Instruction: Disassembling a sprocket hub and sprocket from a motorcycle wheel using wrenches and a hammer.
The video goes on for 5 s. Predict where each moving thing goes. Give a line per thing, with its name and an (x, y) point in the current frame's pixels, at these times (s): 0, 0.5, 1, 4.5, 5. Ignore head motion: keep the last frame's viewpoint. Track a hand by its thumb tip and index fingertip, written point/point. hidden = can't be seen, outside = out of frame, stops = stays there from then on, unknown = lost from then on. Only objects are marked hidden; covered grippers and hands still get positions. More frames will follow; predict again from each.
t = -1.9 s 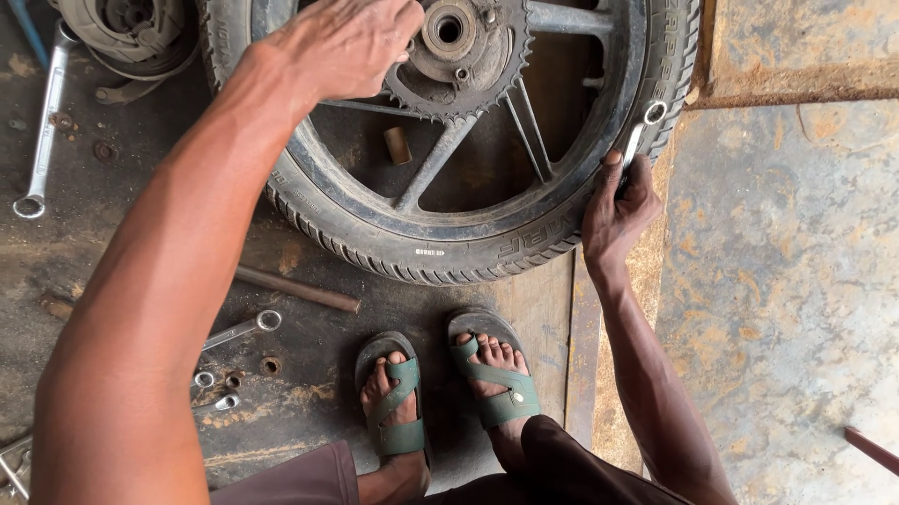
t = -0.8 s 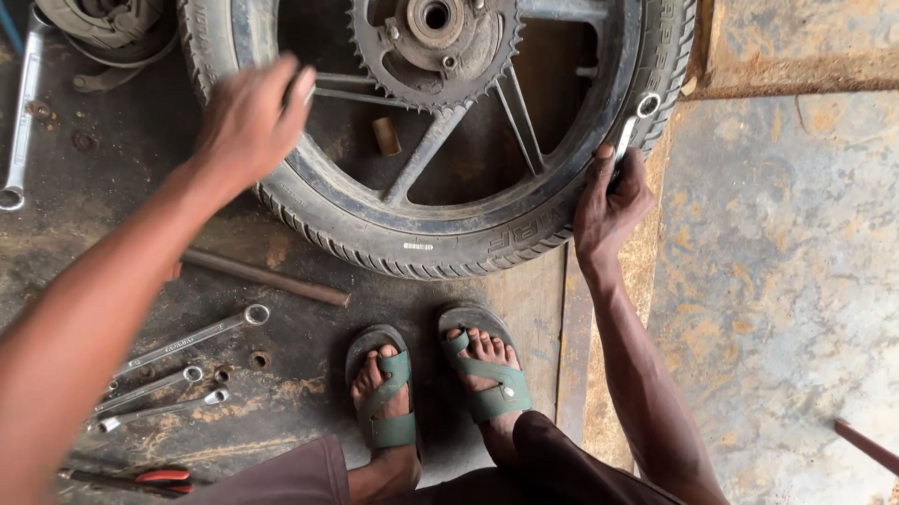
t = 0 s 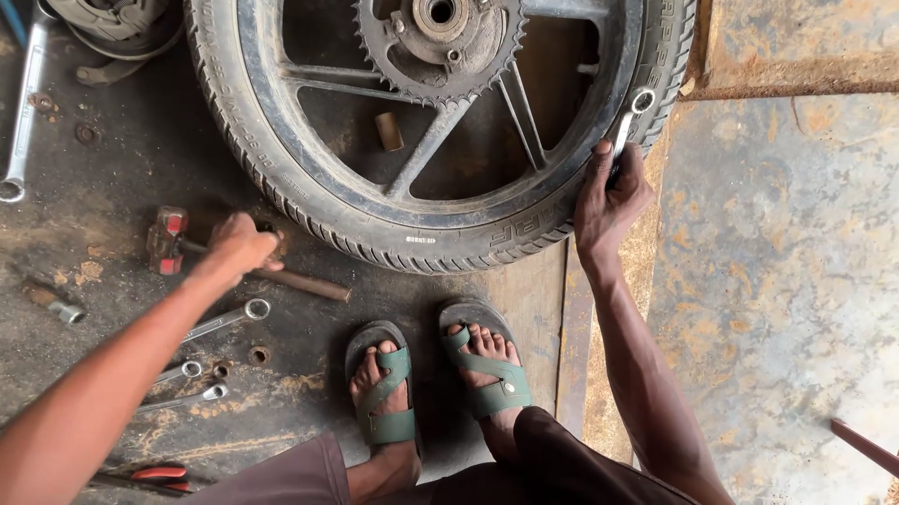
small silver ring wrench: (622, 135) (615, 141) (613, 146) (409, 318) (409, 318)
toothed sprocket with metal hub: (441, 20) (441, 20) (441, 20) (380, 7) (197, 378)
left hand: (278, 232)/(259, 245) (423, 85)/(426, 53) (458, 56)/(451, 39) unknown
right hand: (606, 144)/(595, 169) (601, 147)/(594, 175) (598, 150)/(590, 177) outside/(511, 12) (187, 341)/(221, 356)

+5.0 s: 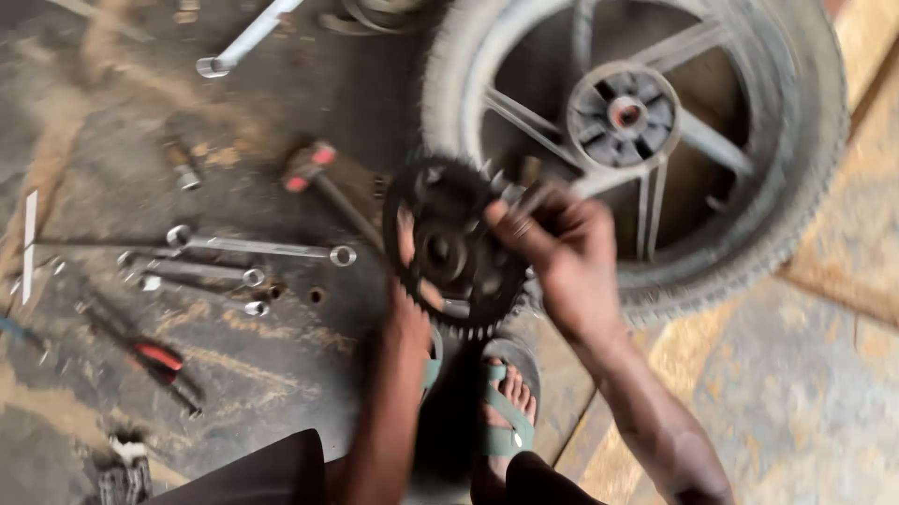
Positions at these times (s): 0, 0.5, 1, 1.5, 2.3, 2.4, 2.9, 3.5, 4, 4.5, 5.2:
toothed sprocket with metal hub: (452, 245) (280, 357) (231, 393) (274, 417) (319, 404) (317, 403) (322, 391) (287, 391) (267, 405) (268, 389) (256, 375)
red-headed hammer: (337, 199) (337, 199) (345, 229) (382, 258) (419, 369) (421, 365) (368, 366) (406, 332) (370, 336) (425, 319) (337, 365)
left hand: (398, 197)/(425, 190) (253, 379)/(261, 346) (221, 432)/(200, 404) (297, 415)/(236, 402) (388, 410)/(304, 382) (384, 417)/(299, 366) (357, 431)/(316, 349) (306, 456)/(288, 352) (284, 454)/(239, 361) (271, 414)/(224, 359) (259, 348)/(194, 408)
right hand: (500, 213)/(514, 235) (309, 303)/(312, 308) (348, 270)/(351, 240) (374, 285)/(382, 278) (397, 393)/(413, 394) (402, 386)/(414, 385) (355, 394)/(355, 364) (392, 364)/(397, 343) (384, 352)/(389, 336) (431, 315)/(430, 308) (270, 402)/(275, 367)

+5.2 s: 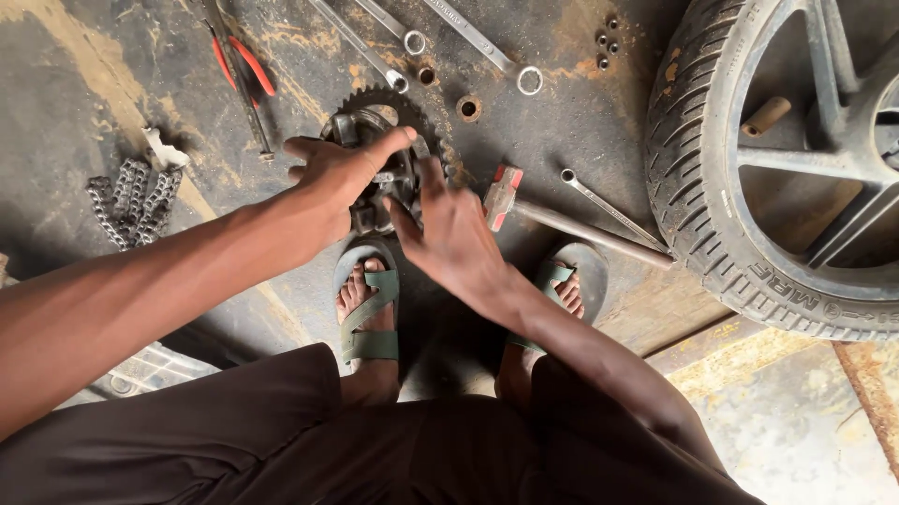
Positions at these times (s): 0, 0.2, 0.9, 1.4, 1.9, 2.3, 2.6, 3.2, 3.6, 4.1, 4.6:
toothed sprocket with metal hub: (386, 161) (377, 168) (419, 190) (392, 177) (389, 191) (366, 179) (365, 181) (417, 173) (403, 173) (382, 185) (393, 165)
red-headed hammer: (555, 219) (555, 219) (555, 219) (552, 228) (513, 222) (651, 149) (648, 196) (697, 245) (616, 230) (564, 191) (556, 220)
left hand: (410, 135)/(281, 150) (408, 133)/(295, 153) (396, 258)/(431, 138) (373, 247)/(401, 123) (377, 248)/(414, 148) (366, 190)/(361, 93) (354, 246)/(375, 131) (372, 251)/(435, 122) (371, 238)/(398, 118) (369, 256)/(361, 127) (407, 197)/(371, 121)
right hand: (397, 203)/(419, 169) (417, 189)/(419, 160) (437, 174)/(431, 148) (529, 225)/(535, 214) (541, 248)/(533, 242) (633, 154)/(625, 125) (635, 189)/(632, 165) (543, 264)/(540, 215) (576, 261)/(578, 211) (541, 211)/(547, 222) (537, 215)/(537, 207)

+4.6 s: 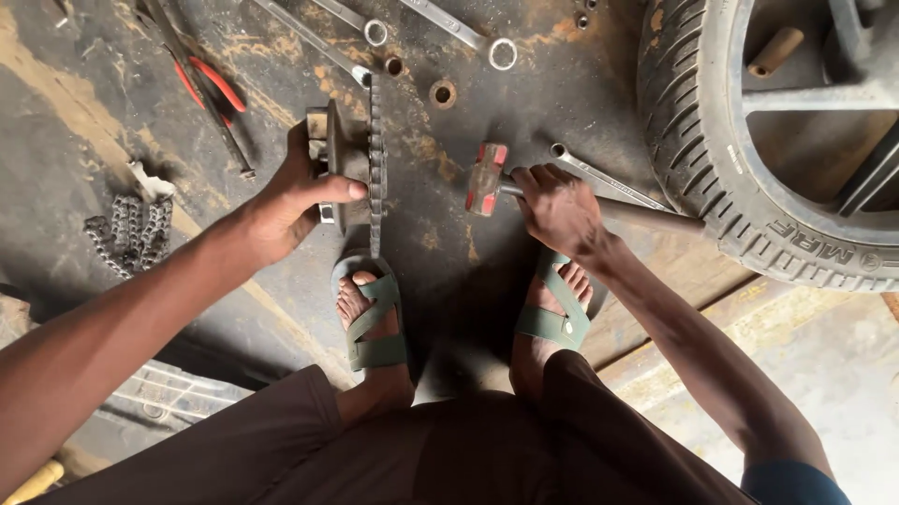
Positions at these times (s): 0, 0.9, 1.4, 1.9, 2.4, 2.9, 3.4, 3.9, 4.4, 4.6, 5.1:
toothed sprocket with metal hub: (348, 166) (376, 160) (407, 151) (421, 186) (398, 179) (399, 174) (365, 199) (375, 191) (391, 183) (394, 187) (389, 193)
red-headed hammer: (537, 194) (552, 202) (552, 202) (552, 202) (541, 196) (684, 197) (612, 191) (583, 162) (568, 172) (567, 176) (558, 186)
left hand: (360, 198)/(324, 122) (369, 144)/(372, 148) (422, 282)/(369, 148) (387, 260)/(436, 153) (371, 260)/(411, 146) (372, 265)/(431, 161) (340, 264)/(395, 187) (352, 252)/(412, 192) (409, 225)/(365, 127) (398, 185)/(355, 151) (373, 193)/(350, 162)
right hand: (526, 190)/(524, 181) (416, 208)/(418, 167) (452, 159)/(451, 164) (450, 167)/(447, 173) (522, 201)/(534, 184) (648, 214)/(600, 214) (585, 216)/(561, 195) (560, 191)/(554, 202) (550, 200)/(551, 220) (550, 205)/(548, 223) (546, 216)/(546, 220)

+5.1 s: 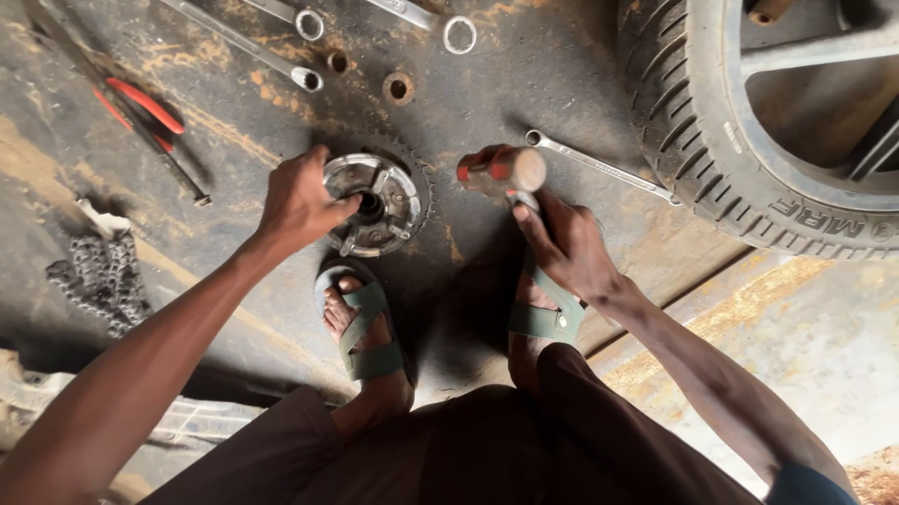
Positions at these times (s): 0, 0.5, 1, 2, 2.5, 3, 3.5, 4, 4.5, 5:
toothed sprocket with metal hub: (371, 199) (369, 203) (363, 196) (344, 193) (350, 214) (334, 232) (328, 230) (345, 230) (346, 213) (353, 201)
red-headed hammer: (513, 185) (497, 222) (524, 222) (554, 235) (508, 221) (452, 188) (470, 195) (454, 223) (486, 234) (482, 247)
left hand: (355, 200)/(329, 171) (370, 196)/(327, 167) (335, 209)/(297, 172) (329, 188)/(311, 165) (334, 219)/(298, 183) (334, 241)/(297, 209) (333, 238)/(299, 207) (348, 232)/(311, 200) (341, 205)/(307, 178) (345, 196)/(308, 162)
right hand: (523, 211)/(526, 215) (527, 245)/(537, 230) (526, 243)/(528, 209) (568, 267)/(564, 268) (513, 252)/(525, 241) (466, 222)/(468, 204) (473, 231)/(485, 223) (463, 243)/(465, 211) (497, 250)/(487, 225) (502, 267)/(509, 240)

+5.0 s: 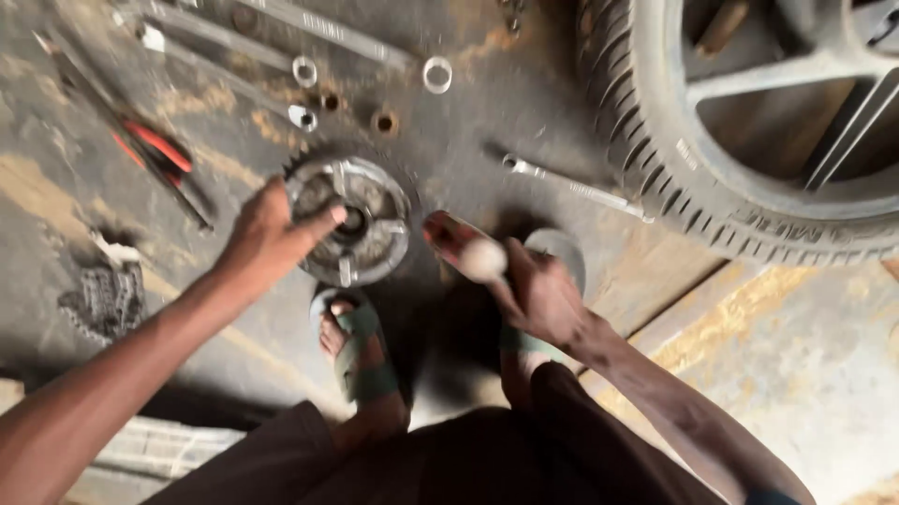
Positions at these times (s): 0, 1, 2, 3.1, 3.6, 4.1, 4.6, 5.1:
toothed sprocket with metal hub: (348, 219) (354, 227) (274, 272) (296, 265) (308, 266) (319, 258) (323, 261) (317, 248)
red-headed hammer: (473, 255) (475, 209) (536, 214) stops
left hand: (341, 215)/(304, 185) (348, 217)/(317, 169) (228, 281)/(231, 239) (277, 276)/(264, 227) (289, 266)/(275, 236) (303, 229)/(287, 224) (309, 220)/(298, 220) (313, 217)/(293, 203)
right hand: (494, 273)/(500, 248) (480, 227)/(499, 210) (415, 281)/(403, 242) (340, 296)/(305, 237) (344, 282)/(325, 245) (344, 280)/(344, 238) (337, 284)/(343, 236) (367, 269)/(381, 229)

